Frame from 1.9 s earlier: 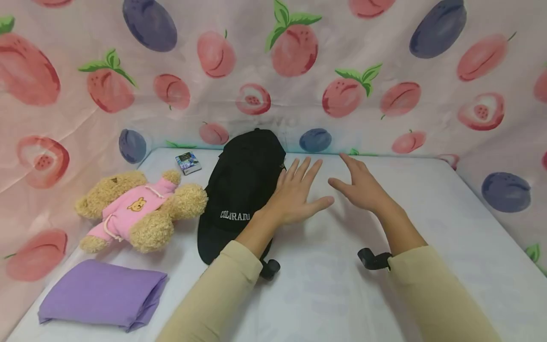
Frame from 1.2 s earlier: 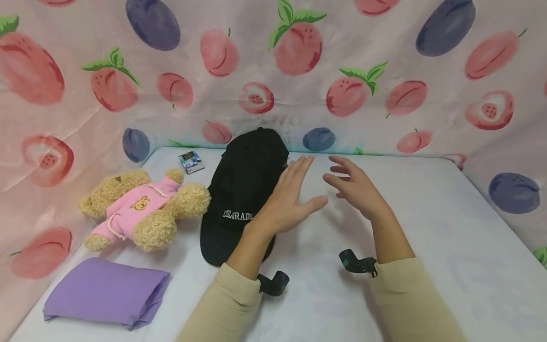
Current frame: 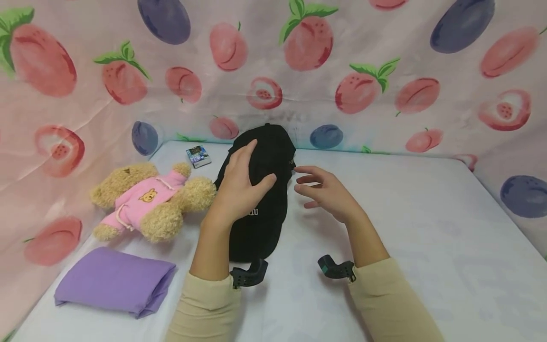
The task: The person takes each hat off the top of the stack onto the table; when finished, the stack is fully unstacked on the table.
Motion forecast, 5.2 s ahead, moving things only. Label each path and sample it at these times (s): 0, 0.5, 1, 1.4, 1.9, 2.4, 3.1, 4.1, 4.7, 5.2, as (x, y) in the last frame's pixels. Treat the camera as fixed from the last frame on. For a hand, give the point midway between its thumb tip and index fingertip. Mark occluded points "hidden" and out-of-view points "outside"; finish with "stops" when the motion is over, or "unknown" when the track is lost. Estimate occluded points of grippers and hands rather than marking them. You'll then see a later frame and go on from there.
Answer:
black cap with white COLORADO lettering: (251, 202) (251, 202) (251, 202) (255, 202) (256, 202) (255, 202) (259, 203) (262, 203) stops
left hand: (266, 157) (254, 164) (248, 175) (247, 172) (247, 171) (247, 170) (252, 171) (256, 170) (251, 168) (252, 167)
right hand: (295, 178) (283, 181) (279, 187) (280, 192) (278, 193) (277, 190) (281, 190) (291, 189) (293, 189) (295, 188)

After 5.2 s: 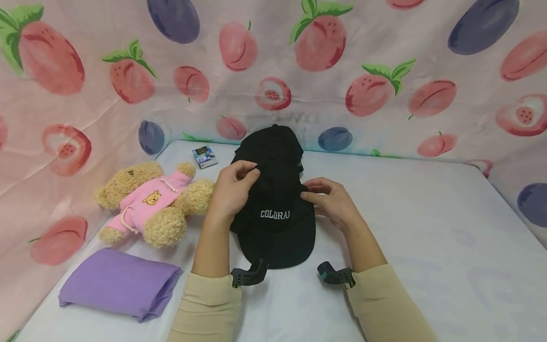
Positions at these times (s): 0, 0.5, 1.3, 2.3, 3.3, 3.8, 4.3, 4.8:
black cap with white COLORADO lettering: (274, 206) (275, 206) (284, 203) (306, 198) (323, 194) (336, 195) (343, 198) (357, 203)
left hand: (259, 169) (261, 167) (275, 162) (294, 155) (313, 150) (325, 152) (333, 157) (348, 161)
right hand: (304, 191) (304, 189) (313, 188) (335, 181) (353, 178) (365, 181) (373, 185) (385, 189)

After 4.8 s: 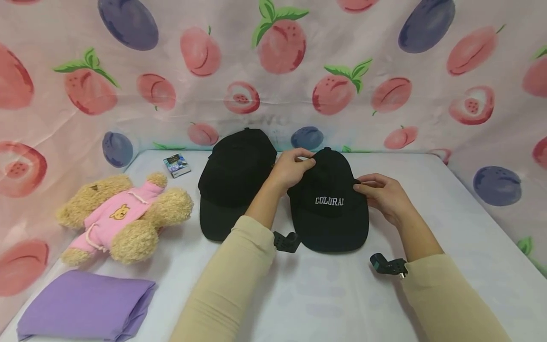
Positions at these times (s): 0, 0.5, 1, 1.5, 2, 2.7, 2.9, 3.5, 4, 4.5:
black cap with white COLORADO lettering: (329, 199) (339, 199) (347, 200) (352, 201) (356, 200) (363, 198) (366, 198) (370, 196) (373, 194) (377, 194)
left hand: (317, 159) (328, 160) (336, 161) (336, 164) (328, 168) (318, 183) (318, 186) (313, 194) (307, 203) (303, 204)
right hand: (355, 183) (364, 185) (372, 186) (377, 187) (379, 187) (386, 185) (390, 184) (394, 182) (395, 182) (399, 180)

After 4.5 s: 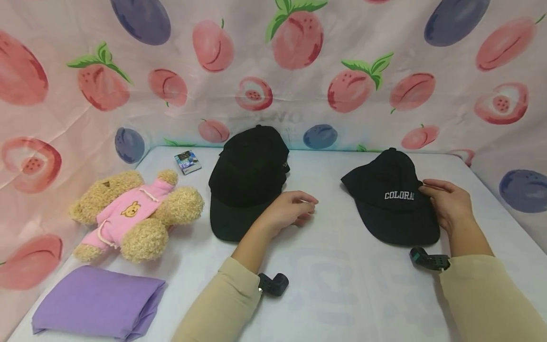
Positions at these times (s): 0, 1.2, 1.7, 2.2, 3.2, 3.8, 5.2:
black cap with white COLORADO lettering: (393, 196) (402, 189) hidden hidden (409, 184) (411, 182) (420, 179)
left hand: (316, 206) (308, 208) (308, 211) (301, 209) (288, 203) (277, 191) (250, 174)
right hand: (418, 182) (431, 176) unknown

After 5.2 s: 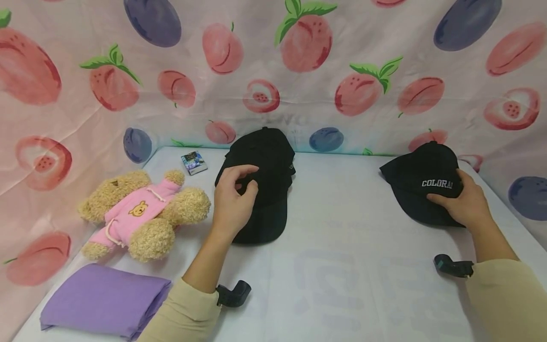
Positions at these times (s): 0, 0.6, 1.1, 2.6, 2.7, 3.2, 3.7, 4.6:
black cap with white COLORADO lettering: (427, 183) (429, 182) (431, 181) (442, 178) (442, 178) (444, 176) stops
left hand: (257, 175) (244, 169) (235, 171) (233, 176) stops
right hand: (446, 180) (448, 179) (452, 180) (464, 179) (463, 179) (465, 178) (468, 176) (416, 158)

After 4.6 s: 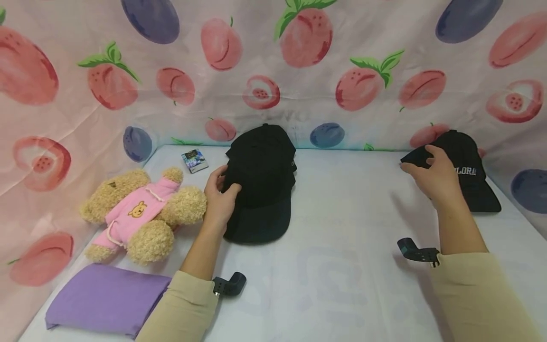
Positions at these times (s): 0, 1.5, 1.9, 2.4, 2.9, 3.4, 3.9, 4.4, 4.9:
right hand: (418, 153) (351, 160) (330, 164) (307, 171) (293, 181) (288, 186) (286, 184) (287, 180) (291, 178)

